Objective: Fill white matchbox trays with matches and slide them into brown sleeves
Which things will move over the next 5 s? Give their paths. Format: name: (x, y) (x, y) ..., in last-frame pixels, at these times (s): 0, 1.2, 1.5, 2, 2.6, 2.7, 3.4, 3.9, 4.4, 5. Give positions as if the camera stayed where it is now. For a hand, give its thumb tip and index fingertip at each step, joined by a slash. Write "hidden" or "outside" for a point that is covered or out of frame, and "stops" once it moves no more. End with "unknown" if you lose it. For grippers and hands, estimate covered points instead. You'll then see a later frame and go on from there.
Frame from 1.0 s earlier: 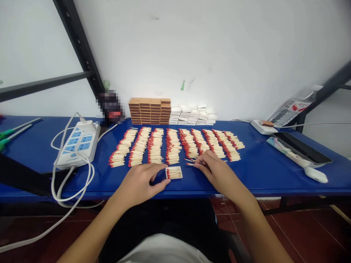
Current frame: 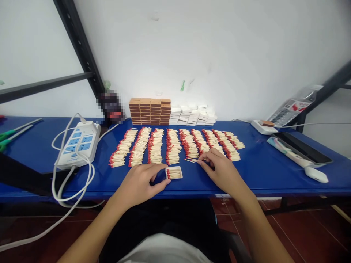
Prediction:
small bunch of red-tipped matches: (194, 160) (175, 169) hidden hidden hidden hidden hidden hidden hidden hidden
right hand: (200, 160)/(199, 162) (184, 168)/(183, 170) (196, 160)/(196, 160) (195, 160)/(196, 164) (197, 160)/(198, 163) (196, 160)/(197, 163) (188, 165)/(186, 167) (199, 159)/(199, 162) (201, 161)/(201, 164) (199, 161)/(201, 164)

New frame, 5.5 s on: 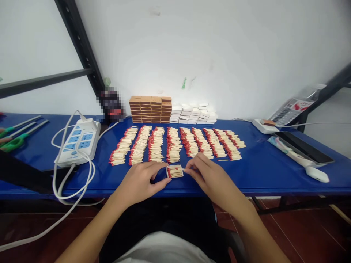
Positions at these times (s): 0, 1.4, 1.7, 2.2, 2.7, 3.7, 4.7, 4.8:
right hand: (188, 168)/(188, 171) (185, 168)/(187, 170) (199, 158)/(199, 158) (199, 158)/(200, 162) (199, 160)/(199, 164) (198, 159)/(197, 161) (198, 160)/(199, 164) (198, 160)/(199, 163)

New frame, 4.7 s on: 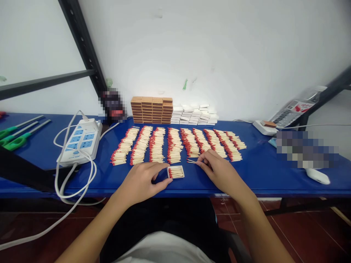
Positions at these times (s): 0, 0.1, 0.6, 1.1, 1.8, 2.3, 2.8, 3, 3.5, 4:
small bunch of red-tipped matches: (192, 161) (192, 161) (191, 163) (176, 170) hidden hidden hidden hidden hidden hidden
small bunch of red-tipped matches: hidden hidden hidden hidden (194, 158) (192, 159) (191, 161) (182, 167) hidden hidden
right hand: (199, 161)/(200, 165) (199, 161)/(199, 164) (197, 162)/(197, 166) (182, 169)/(181, 170) (200, 157)/(199, 160) (200, 160)/(197, 161) (198, 160)/(198, 164) (190, 165)/(190, 168) (194, 161)/(193, 161) (200, 157)/(198, 158)

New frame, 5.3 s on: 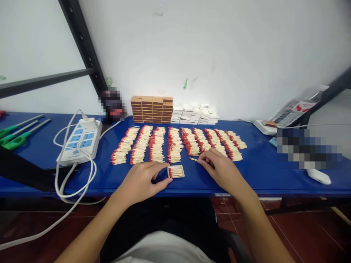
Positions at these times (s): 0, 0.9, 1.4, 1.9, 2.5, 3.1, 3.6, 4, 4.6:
small bunch of red-tipped matches: (194, 159) (193, 162) (193, 163) (193, 165) (176, 170) hidden hidden hidden hidden
right hand: (200, 159)/(201, 163) (197, 162)/(199, 167) (197, 161)/(200, 166) (196, 162)/(198, 167) (181, 169)/(182, 174) (181, 174)/(179, 177) (181, 174)/(176, 177) (181, 174)/(174, 174) (180, 182)/(173, 182)

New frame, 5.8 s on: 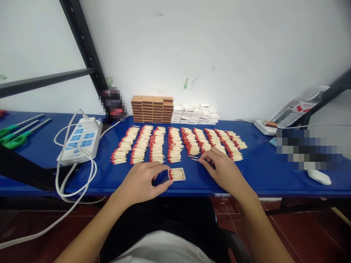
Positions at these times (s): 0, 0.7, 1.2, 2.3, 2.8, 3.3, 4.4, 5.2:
small bunch of red-tipped matches: (195, 159) (193, 158) (178, 172) hidden hidden hidden hidden hidden
small bunch of red-tipped matches: hidden hidden hidden (196, 154) (196, 157) (196, 160) (177, 172) hidden
right hand: (201, 159)/(202, 163) (198, 157)/(199, 160) (185, 169)/(185, 172) (200, 156)/(196, 155) (201, 157)/(198, 159) (200, 159)/(202, 163) (182, 171)/(182, 175) (200, 156)/(198, 159)

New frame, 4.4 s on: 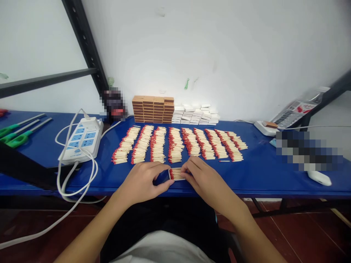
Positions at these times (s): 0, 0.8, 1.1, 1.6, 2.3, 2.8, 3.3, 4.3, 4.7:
small bunch of red-tipped matches: hidden (195, 158) (196, 159) (196, 159) (194, 161) (179, 173) hidden hidden hidden
right hand: (183, 171)/(183, 175) (200, 157)/(198, 159) (201, 158)/(201, 161) (202, 158)/(204, 163) (200, 159)/(200, 163) (187, 173)/(186, 178) (184, 176)/(182, 180) (183, 176)/(180, 179) (182, 178)/(173, 177)

